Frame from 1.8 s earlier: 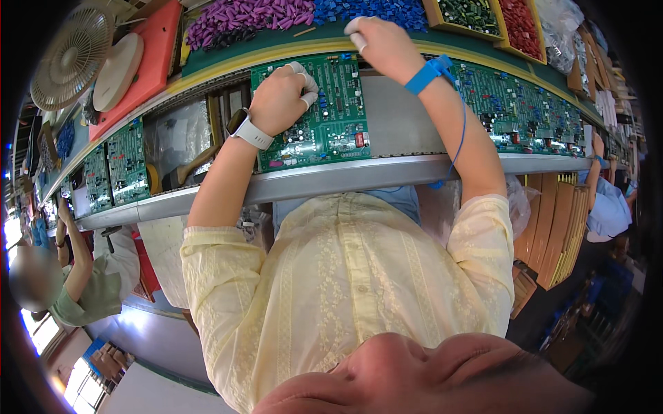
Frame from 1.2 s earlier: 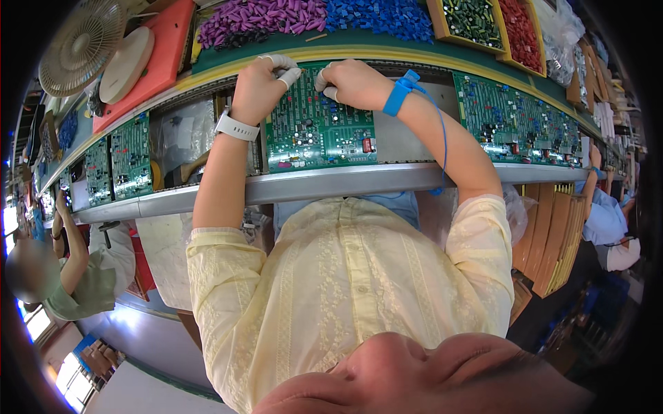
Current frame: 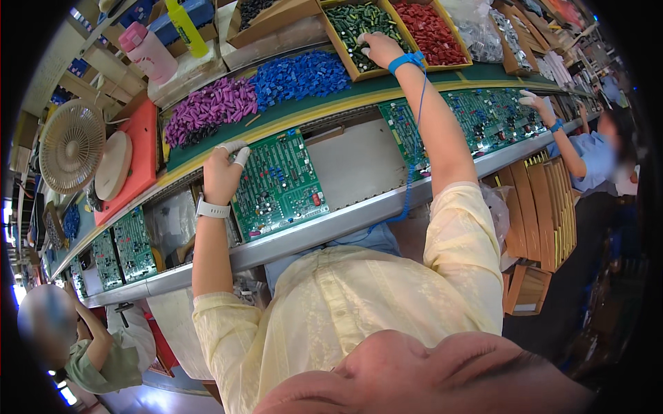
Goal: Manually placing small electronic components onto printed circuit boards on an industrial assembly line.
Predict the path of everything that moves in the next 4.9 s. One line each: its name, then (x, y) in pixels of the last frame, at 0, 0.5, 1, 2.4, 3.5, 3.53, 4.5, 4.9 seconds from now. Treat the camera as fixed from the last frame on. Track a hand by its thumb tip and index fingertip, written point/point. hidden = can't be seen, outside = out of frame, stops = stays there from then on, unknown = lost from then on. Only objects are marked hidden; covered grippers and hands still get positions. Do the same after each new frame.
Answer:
left hand: (247, 150)/(242, 143) (286, 129)/(285, 113) (260, 159)/(258, 144) (267, 201)/(268, 195) (201, 303)/(198, 301) (204, 305)/(201, 304) (217, 302)/(214, 295) (215, 302)/(215, 294)
right hand: (364, 50)/(361, 40) (343, 63)/(339, 65) (357, 58)/(355, 51) (284, 184)/(278, 180) (288, 178)/(283, 177) (288, 178)/(283, 177) (285, 181)/(281, 179) (302, 180)/(286, 167)

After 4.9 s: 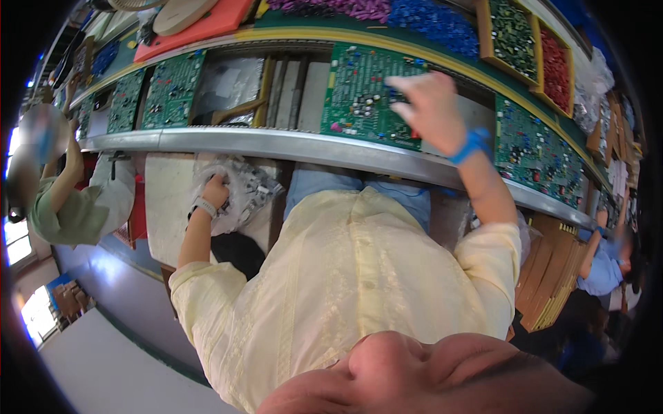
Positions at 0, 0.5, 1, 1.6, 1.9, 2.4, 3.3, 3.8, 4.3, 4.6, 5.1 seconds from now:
small metal heat sink component: hidden hidden hidden hidden hidden (510, 204) (415, 114) (406, 125) (414, 113) (410, 118) (408, 118)
left hand: (223, 186)/(225, 178) (227, 195)/(228, 184) (226, 197)/(227, 188) (203, 155)/(204, 140) (304, 98)/(313, 74) (333, 117)/(333, 107) (335, 125)/(334, 119) (336, 125)/(337, 119) (337, 124)/(340, 117) unknown
right hand: (405, 107)/(401, 86) (516, 253)/(516, 251) (511, 242)/(511, 239) (512, 264)/(512, 261) (514, 273)/(515, 268) (506, 216)/(511, 190) (408, 122)/(408, 110) (409, 136)/(406, 118) (420, 115)/(414, 97) (415, 121)/(409, 107) (412, 121)/(405, 108)

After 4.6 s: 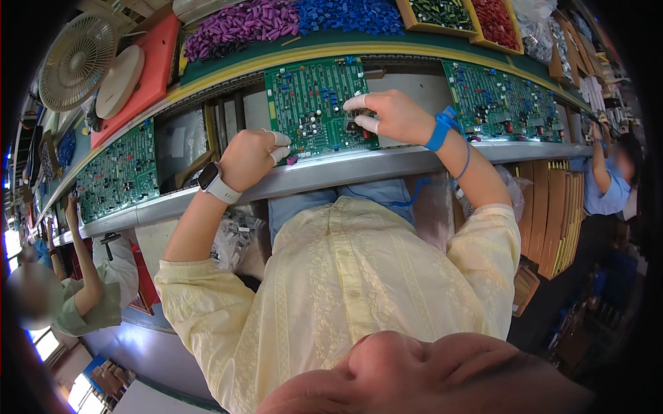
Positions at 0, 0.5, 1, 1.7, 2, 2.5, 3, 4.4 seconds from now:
green circuit board: (319, 107) (319, 107) (319, 107) (319, 107) (369, 99) (456, 96) stops
green circuit board: (134, 164) (134, 164) (134, 164) (134, 164) (134, 164) (134, 164) (142, 162) (278, 114)
right hand: (359, 122)/(348, 110) (356, 122)/(345, 112) (357, 122)/(346, 113) (346, 166)/(333, 153) (322, 197)/(318, 170) (366, 172)/(370, 139) (398, 151)/(411, 131) (340, 31)/(334, 28)

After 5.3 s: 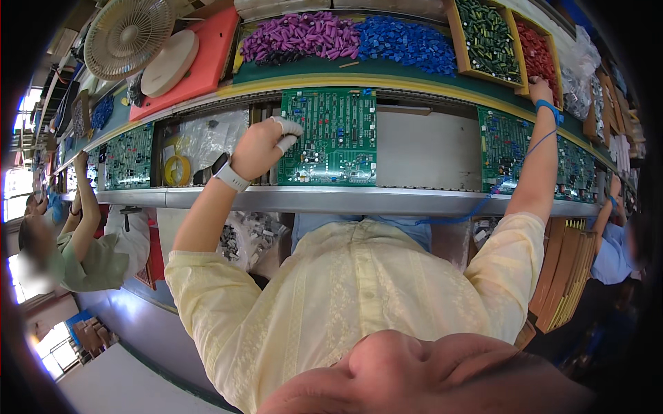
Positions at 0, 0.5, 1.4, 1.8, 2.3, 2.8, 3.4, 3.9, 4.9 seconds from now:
red box-shaped component: hidden hidden hidden hidden (390, 162) (378, 168) stops
left hand: (293, 138)/(298, 131) (314, 140)/(316, 135) (318, 143)/(319, 137) (325, 144)/(328, 140) (365, 49)/(357, 42) (368, 55)/(365, 47) (340, 120)/(339, 113) (344, 122)/(343, 120) (360, 59)/(354, 54)
right hand: (528, 81)/(531, 77) (527, 78)/(531, 73) (525, 69)/(528, 64) (536, 64)/(540, 62) (400, 171)/(393, 154) (388, 171)/(387, 163) (384, 174)/(384, 165) (408, 65)/(412, 58) (373, 106)/(373, 99)

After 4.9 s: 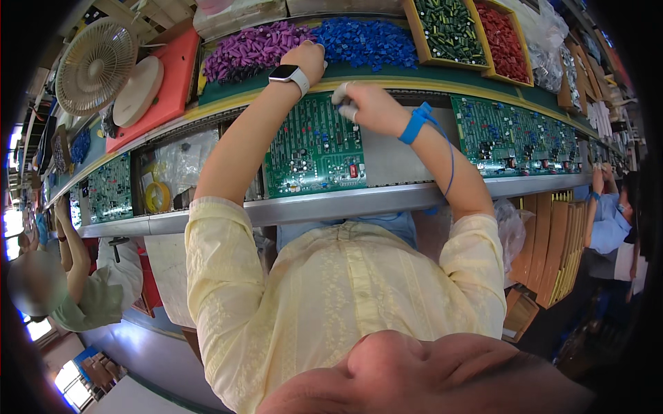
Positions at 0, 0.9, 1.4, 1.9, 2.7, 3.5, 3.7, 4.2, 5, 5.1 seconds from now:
dark green capacitor: hidden hidden hidden hidden hidden (308, 127) (296, 138) hidden hidden hidden
left hand: (323, 63)/(316, 59) (315, 96)/(313, 90) (317, 122)/(314, 121) (317, 122)/(314, 120) (319, 124)/(316, 122) (301, 126)/(299, 122) (291, 139)/(289, 136) (304, 157)/(302, 146) stops
right hand: (341, 109)/(340, 102) (331, 127)/(325, 124) (427, 46)/(427, 40) (447, 41)/(449, 34) (426, 33)/(424, 23) (328, 117)/(323, 110) (327, 134)/(322, 127) (326, 143)/(321, 138) (328, 145)/(325, 141) (327, 149)/(324, 144)

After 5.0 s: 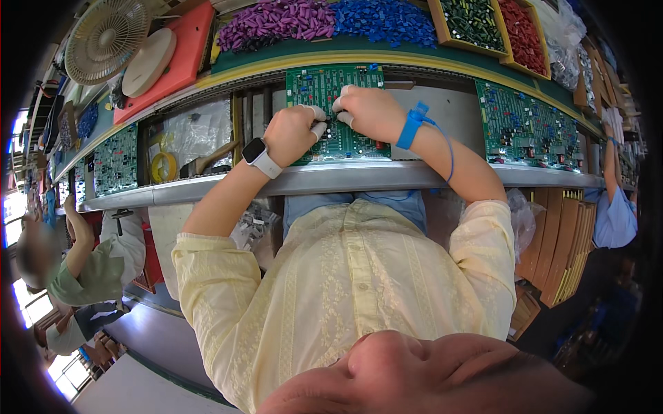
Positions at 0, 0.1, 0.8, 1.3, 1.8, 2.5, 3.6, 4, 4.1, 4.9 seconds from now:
purple capacitor: hidden hidden hidden hidden hidden hidden (301, 154) (306, 154) (307, 153) (322, 149)
left hand: (323, 127)/(321, 119) (323, 127)/(322, 119) (321, 129)/(324, 122) (317, 132)/(321, 124) (273, 65)/(271, 60) (254, 27)/(247, 20) (294, 158)/(298, 152) (299, 155)/(304, 150) (299, 155)/(303, 151) (195, 196)/(191, 185)
right hand: (344, 118)/(341, 114) (343, 122)/(340, 117) (428, 110)/(426, 99) (422, 139)/(420, 128) (425, 137)/(423, 127) (460, 145)/(460, 135) (509, 239)/(514, 230) (507, 236)/(518, 222) (508, 235)/(518, 220) (513, 232)/(524, 222)

